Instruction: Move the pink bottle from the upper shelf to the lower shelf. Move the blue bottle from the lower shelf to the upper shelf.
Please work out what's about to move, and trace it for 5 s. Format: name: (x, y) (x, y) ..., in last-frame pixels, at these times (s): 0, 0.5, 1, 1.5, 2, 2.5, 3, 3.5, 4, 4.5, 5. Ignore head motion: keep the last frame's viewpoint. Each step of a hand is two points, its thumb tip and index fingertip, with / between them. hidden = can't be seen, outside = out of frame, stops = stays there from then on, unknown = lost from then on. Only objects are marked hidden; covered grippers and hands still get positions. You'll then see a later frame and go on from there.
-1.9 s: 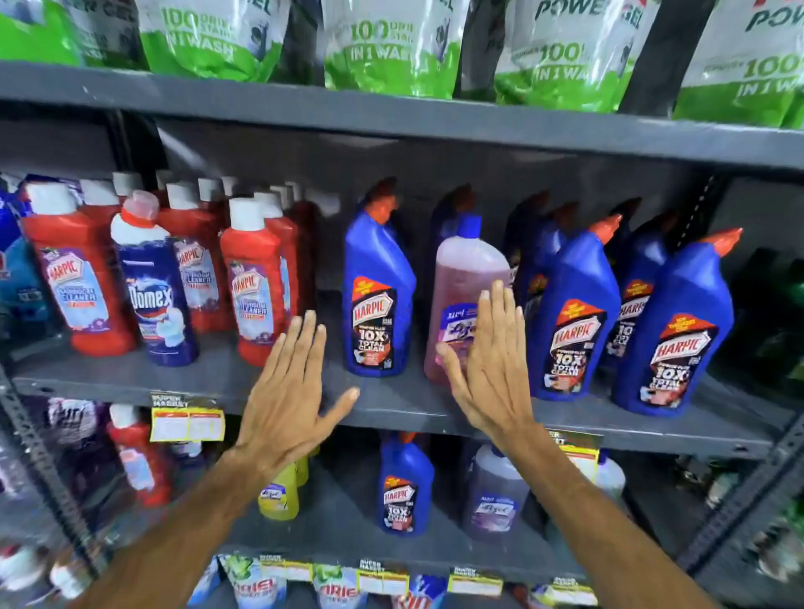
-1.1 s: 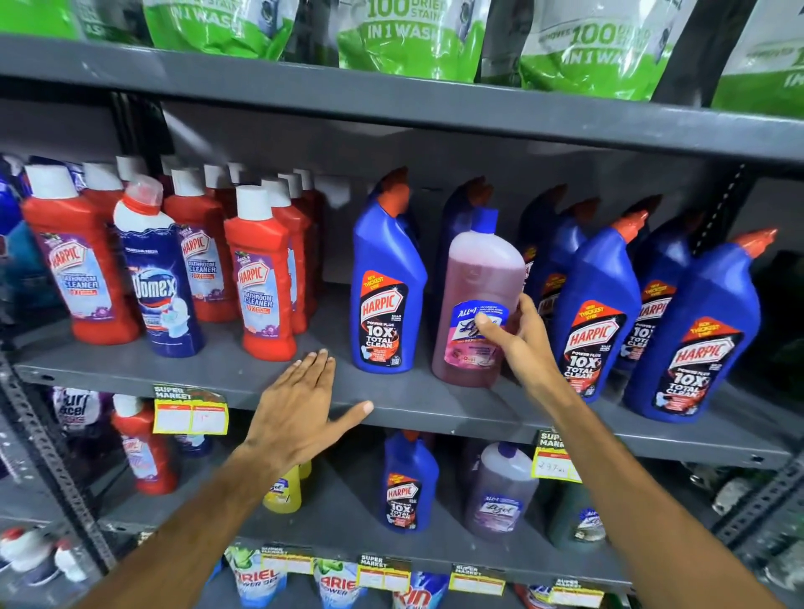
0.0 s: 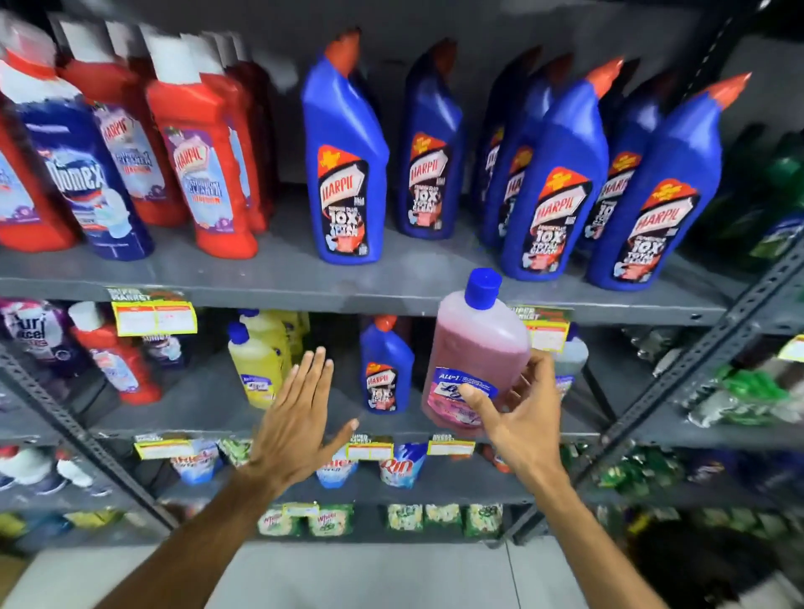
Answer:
pink Lizol bottle with blue cap: (474, 358) (445, 387) (438, 370) (433, 367) (433, 375) stops
blue Harpic bottle with orange cap: (384, 367) (384, 367) (384, 367) (384, 367) (376, 360) (376, 367) (386, 371) (422, 214) (437, 176) (438, 180) (436, 183)
left hand: (354, 420)/(326, 362) (359, 432)/(332, 386) (360, 433)/(335, 388) (360, 430)/(334, 389) (359, 431)/(335, 390) (357, 433)/(331, 390) (355, 430)/(321, 360) (341, 286)/(277, 217) (348, 286)/(300, 236) stops
right hand: (461, 390)/(506, 359) (427, 406)/(461, 396) (421, 388)/(453, 381) (405, 387)/(452, 372) (366, 355)/(381, 334) (364, 370)/(379, 351) (372, 364)/(393, 331) (397, 174)/(431, 139) (415, 135)/(447, 120) (424, 242)/(457, 198) (424, 257)/(440, 220)

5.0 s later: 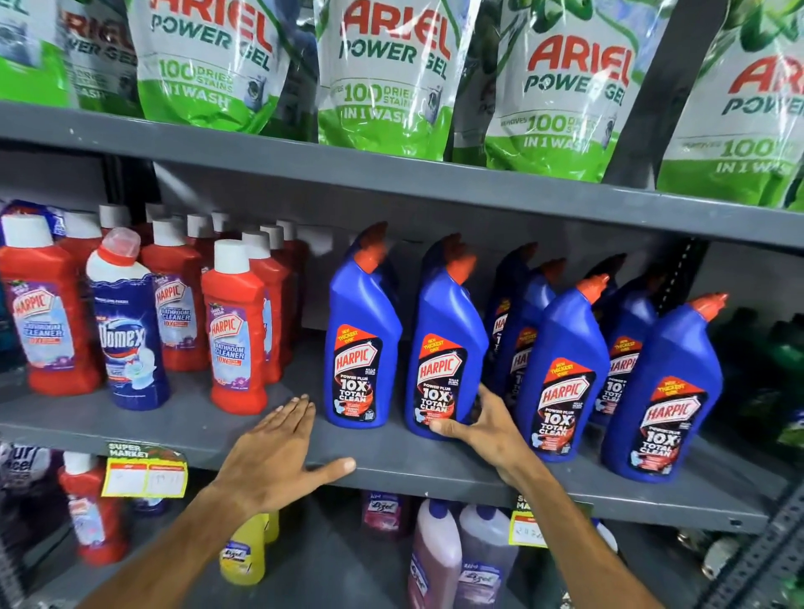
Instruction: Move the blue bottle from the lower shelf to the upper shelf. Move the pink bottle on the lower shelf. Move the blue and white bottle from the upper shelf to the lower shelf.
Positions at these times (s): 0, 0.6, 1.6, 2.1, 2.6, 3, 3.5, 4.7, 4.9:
pink Lizol bottle with blue cap: (435, 559) (435, 559) (439, 551) (395, 532) (387, 529) (386, 529) (387, 530) (396, 533) (396, 533)
blue Harpic bottle with orange cap: (445, 352) (445, 348) (449, 373) stops
left hand: (348, 462)/(310, 395) (350, 460)/(309, 400) outside/(313, 558) outside/(314, 560) outside/(313, 562) outside/(313, 562) outside/(315, 559) (47, 531)/outside (42, 479)/outside
right hand: (430, 429)/(447, 388) (431, 429)/(463, 389) (413, 607)/(449, 582) (382, 587)/(407, 557) (372, 588)/(391, 555) (375, 592)/(392, 557) (374, 596)/(394, 555) (126, 454)/(171, 393) (118, 393)/(187, 354)

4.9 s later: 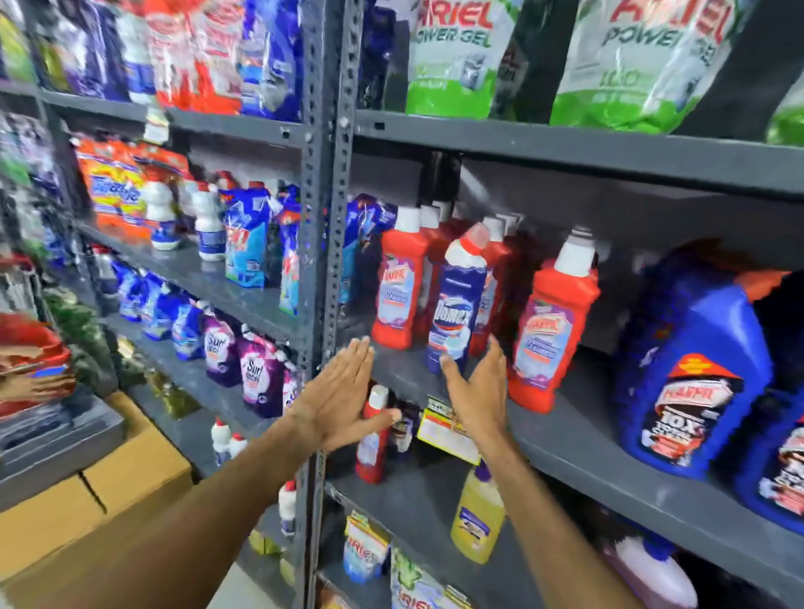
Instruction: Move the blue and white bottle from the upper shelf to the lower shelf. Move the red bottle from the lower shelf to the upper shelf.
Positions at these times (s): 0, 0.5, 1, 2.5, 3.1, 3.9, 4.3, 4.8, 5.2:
blue and white Domex bottle: (457, 304) (455, 300) (448, 304) (418, 465) (430, 448) (419, 450) stops
red Harpic bottle with white cap: (372, 439) (372, 439) (372, 439) (372, 439) (372, 439) (376, 432) (378, 449) (384, 396) (434, 305)
left hand: (394, 411)/(365, 346) (394, 381)/(368, 336) (389, 390)/(365, 337) (375, 511)/(350, 473) (376, 511)/(350, 474) (376, 510)/(351, 474) (370, 508)/(351, 461) (356, 432)/(338, 374) (386, 374)/(365, 325)
right hand: (444, 360)/(489, 340) (433, 331)/(458, 318) (424, 334)/(454, 321) (403, 483)/(424, 473) (414, 471)/(441, 461) (363, 445)/(385, 436) (364, 464)/(384, 447) (362, 415)/(379, 393) (410, 317)/(432, 299)

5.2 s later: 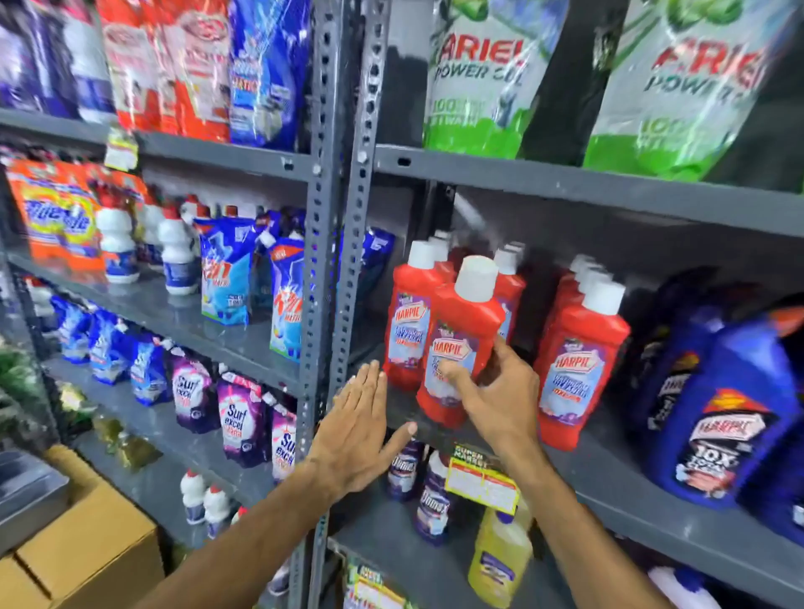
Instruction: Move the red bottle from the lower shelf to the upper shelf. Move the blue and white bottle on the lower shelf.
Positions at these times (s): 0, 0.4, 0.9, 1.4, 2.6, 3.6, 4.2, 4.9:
blue and white Domex bottle: (435, 502) (435, 502) (435, 502) (435, 502) (435, 502) (435, 502) (425, 483) (388, 476)
red Harpic bottle with white cap: (457, 347) (466, 342) (465, 342) (467, 342) (471, 341) (490, 355) stops
left hand: (411, 424)/(380, 368) (416, 405)/(373, 370) (414, 407)/(373, 374) (414, 407)/(375, 373) (415, 407)/(375, 375) (387, 560)/(361, 514) (389, 555)/(357, 511) (389, 554)/(358, 510)
right hand: (444, 365)/(461, 342) (455, 354)/(472, 335) (456, 352)/(475, 332) (457, 402)/(472, 376) (462, 403)/(477, 375) (425, 582)/(434, 547) (410, 529)/(427, 519) (376, 522)/(396, 505)

